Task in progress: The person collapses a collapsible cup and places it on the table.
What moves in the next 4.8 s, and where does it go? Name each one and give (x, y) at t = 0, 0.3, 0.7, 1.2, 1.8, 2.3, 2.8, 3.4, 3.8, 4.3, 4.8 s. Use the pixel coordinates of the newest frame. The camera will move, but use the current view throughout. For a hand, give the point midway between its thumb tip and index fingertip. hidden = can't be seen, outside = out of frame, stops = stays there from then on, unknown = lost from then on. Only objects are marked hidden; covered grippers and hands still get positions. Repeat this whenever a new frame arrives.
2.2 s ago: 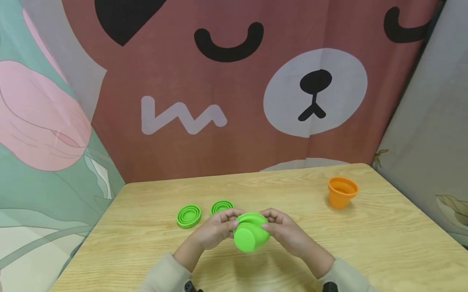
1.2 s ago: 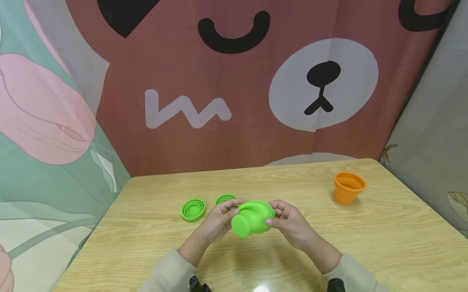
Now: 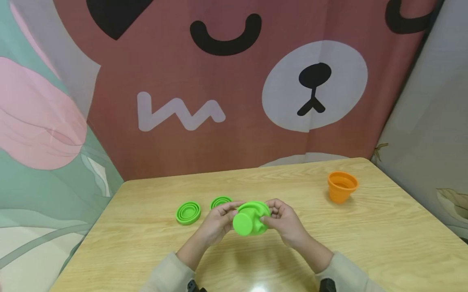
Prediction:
green collapsible cup: (251, 219) (253, 219) (252, 219) (250, 217) (252, 225) (253, 231) (252, 229) (250, 223) stops
left hand: (244, 209) (245, 209) (245, 208) (244, 204) (248, 214) (250, 223) (248, 223) (244, 216) (244, 218) (245, 219) (243, 215)

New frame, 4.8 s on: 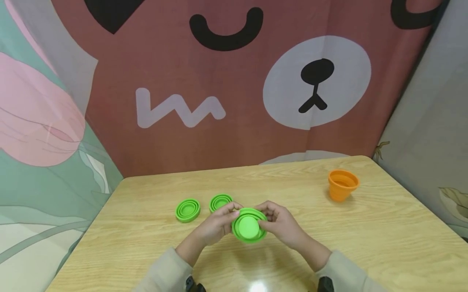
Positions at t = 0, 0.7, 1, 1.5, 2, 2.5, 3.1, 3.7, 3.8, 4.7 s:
green collapsible cup: (249, 225) (248, 214) (249, 215) (252, 216) (253, 216) (251, 218) (254, 221) stops
left hand: (243, 214) (239, 205) (241, 206) (242, 208) (242, 210) (240, 211) (244, 215) (246, 215) (244, 214) (247, 219)
right hand: (256, 218) (260, 218) (261, 220) (262, 221) (262, 220) (259, 220) (265, 221) stops

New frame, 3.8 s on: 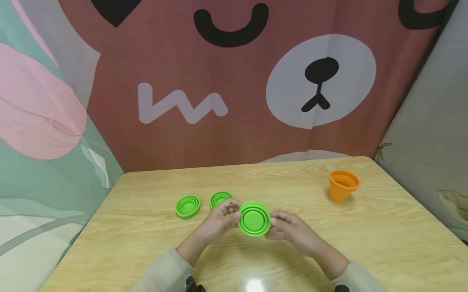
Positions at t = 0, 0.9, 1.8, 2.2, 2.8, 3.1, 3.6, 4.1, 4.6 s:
green collapsible cup: (254, 219) (255, 222) (258, 215) (259, 213) (257, 206) stops
left hand: (245, 212) (248, 217) (257, 211) (259, 210) (257, 204) stops
right hand: (269, 222) (268, 222) (268, 212) (271, 210) (306, 200) (327, 197) (359, 194) (358, 184) (354, 183)

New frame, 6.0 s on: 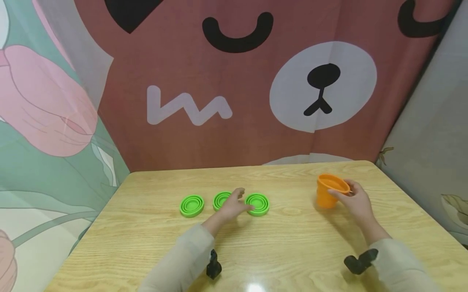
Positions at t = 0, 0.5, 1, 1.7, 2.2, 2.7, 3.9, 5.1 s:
orange collapsible cup: (331, 191) (313, 196) (295, 203) (273, 219) (268, 228) (263, 225) (265, 241) (263, 225)
left hand: (251, 197) (248, 196) (248, 197) (254, 203) (261, 215) (255, 214) (257, 228) (256, 220)
right hand: (341, 185) (322, 188) (304, 195) (282, 207) (276, 212) (274, 214) (279, 233) (273, 222)

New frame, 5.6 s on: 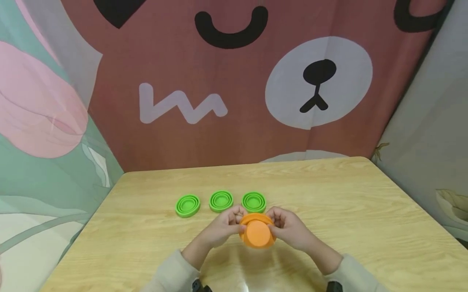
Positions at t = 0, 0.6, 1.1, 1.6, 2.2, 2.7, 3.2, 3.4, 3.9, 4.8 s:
orange collapsible cup: (257, 230) (258, 227) (254, 219) (253, 221) (254, 220) (255, 233) (251, 218) (251, 217) (252, 218) (256, 217)
left hand: (250, 224) (248, 217) (243, 208) (242, 210) (243, 212) (248, 218) (241, 207) (240, 206) (241, 207) (247, 209)
right hand: (266, 226) (268, 224) (269, 224) (266, 224) (264, 220) (262, 228) (267, 218) (266, 218) (265, 219) (268, 215)

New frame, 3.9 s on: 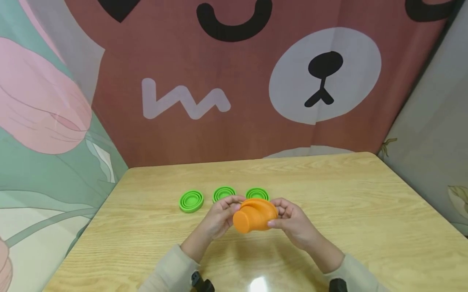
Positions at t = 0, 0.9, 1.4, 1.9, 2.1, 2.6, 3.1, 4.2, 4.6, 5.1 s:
orange collapsible cup: (255, 215) (260, 214) (261, 215) (259, 213) (258, 214) (256, 222) (259, 227) (261, 227) (259, 223) (257, 222)
left hand: (244, 204) (251, 206) (252, 205) (250, 201) (250, 201) (252, 209) (256, 216) (257, 222) (253, 216) (251, 216)

